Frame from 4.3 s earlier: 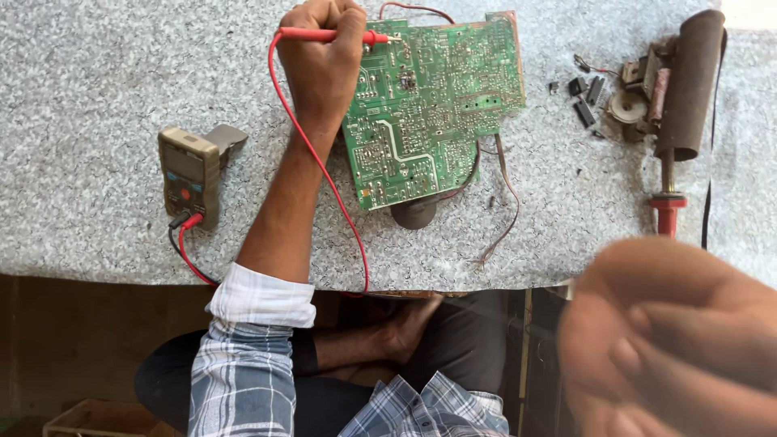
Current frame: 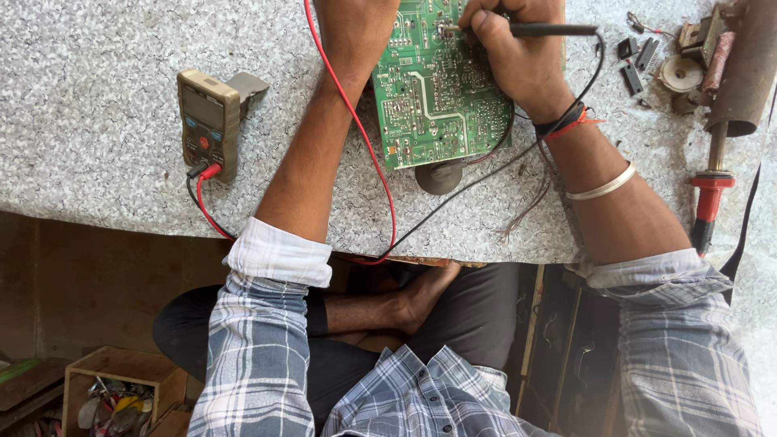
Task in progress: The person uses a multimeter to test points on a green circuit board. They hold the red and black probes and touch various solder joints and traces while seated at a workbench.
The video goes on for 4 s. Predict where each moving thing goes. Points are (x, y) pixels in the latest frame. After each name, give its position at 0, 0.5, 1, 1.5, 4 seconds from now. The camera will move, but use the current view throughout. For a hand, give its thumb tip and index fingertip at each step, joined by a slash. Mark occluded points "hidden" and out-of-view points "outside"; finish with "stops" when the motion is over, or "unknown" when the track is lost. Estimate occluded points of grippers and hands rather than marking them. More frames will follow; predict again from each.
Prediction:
right hand: (482, 10)/(468, 23) (483, 14)/(468, 27) (489, 3)/(477, 10) (492, 12)/(479, 22) (489, 6)/(474, 15)

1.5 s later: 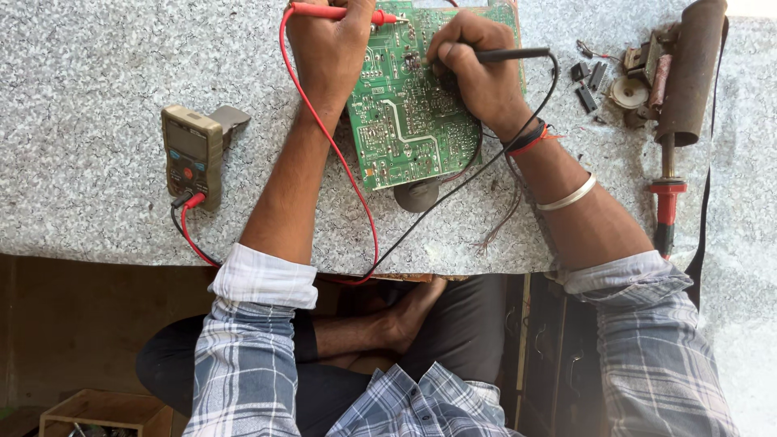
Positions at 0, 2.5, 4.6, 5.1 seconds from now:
black multimeter probe: (495, 56) (490, 60) (468, 94) (461, 101)
right hand: (449, 47)/(438, 56) (445, 42)/(434, 49) (443, 90)/(424, 55) (433, 101)/(417, 67)

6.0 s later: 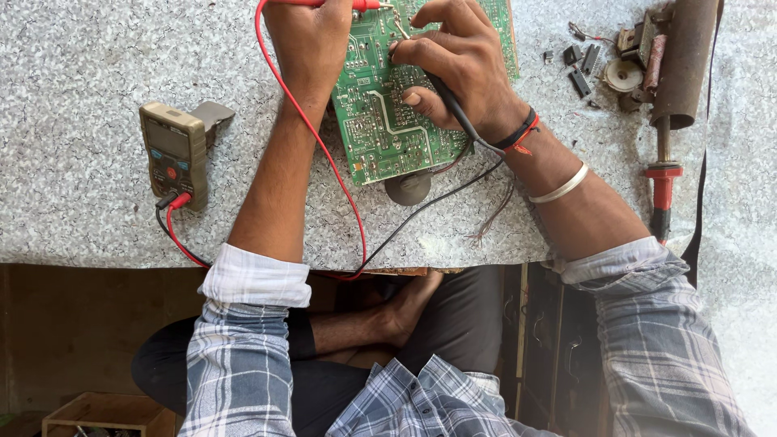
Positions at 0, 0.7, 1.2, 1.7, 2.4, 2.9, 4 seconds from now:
left hand: outside outside outside outside outside outside/(347, 5) outside/(341, 16)

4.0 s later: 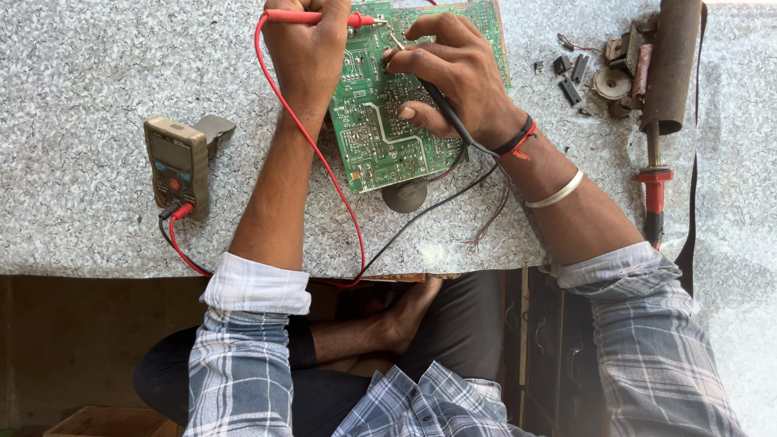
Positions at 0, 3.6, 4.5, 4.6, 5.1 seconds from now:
red multimeter probe: (319, 18) (400, 34) (370, 31) (385, 30) (328, 19)
black multimeter probe: (437, 97) (515, 125) (507, 126) (522, 131) (485, 107)
left hand: outside/(336, 33) (408, 24)/(415, 22) (392, 6)/(400, 7) (407, 5)/(413, 12) (339, 4)/(352, 15)
right hand: (399, 116)/(398, 68) (497, 128)/(501, 90) (482, 133)/(481, 84) (497, 133)/(491, 87) (442, 112)/(448, 65)

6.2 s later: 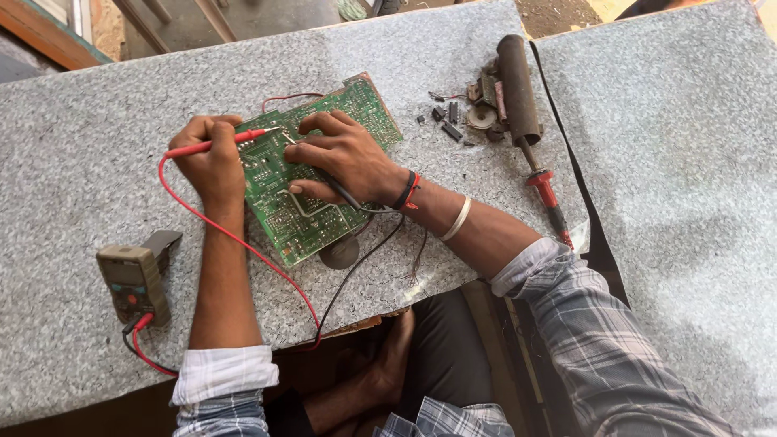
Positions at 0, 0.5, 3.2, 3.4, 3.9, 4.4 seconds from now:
black multimeter probe: (325, 175) (329, 177) (303, 174) (299, 166) (290, 179) (297, 180)
left hand: (221, 123)/(231, 140) (218, 124)/(231, 137) (215, 123)/(219, 151) (215, 122)/(215, 153) (214, 122)/(219, 145) (221, 120)/(226, 142)
right hand: (289, 192)/(288, 157) (288, 189)/(288, 155) (286, 171)/(267, 165) (273, 165)/(265, 155) (267, 168)/(268, 157) (277, 161)/(271, 147)

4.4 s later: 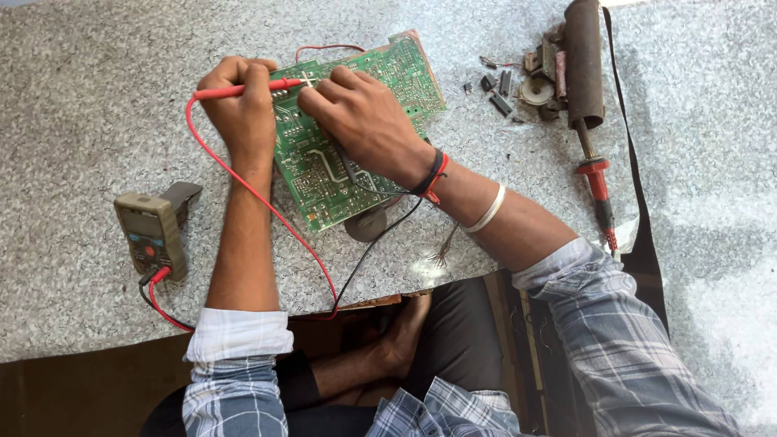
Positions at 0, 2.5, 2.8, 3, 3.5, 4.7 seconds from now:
black multimeter probe: (336, 143) (332, 142) (328, 144) (322, 141) (314, 143) (351, 128)
right hand: (316, 119)/(312, 102) (306, 119)/(304, 118) (309, 122)/(304, 116) (307, 118)/(302, 115) (303, 119)/(292, 110) (327, 112)/(329, 106)

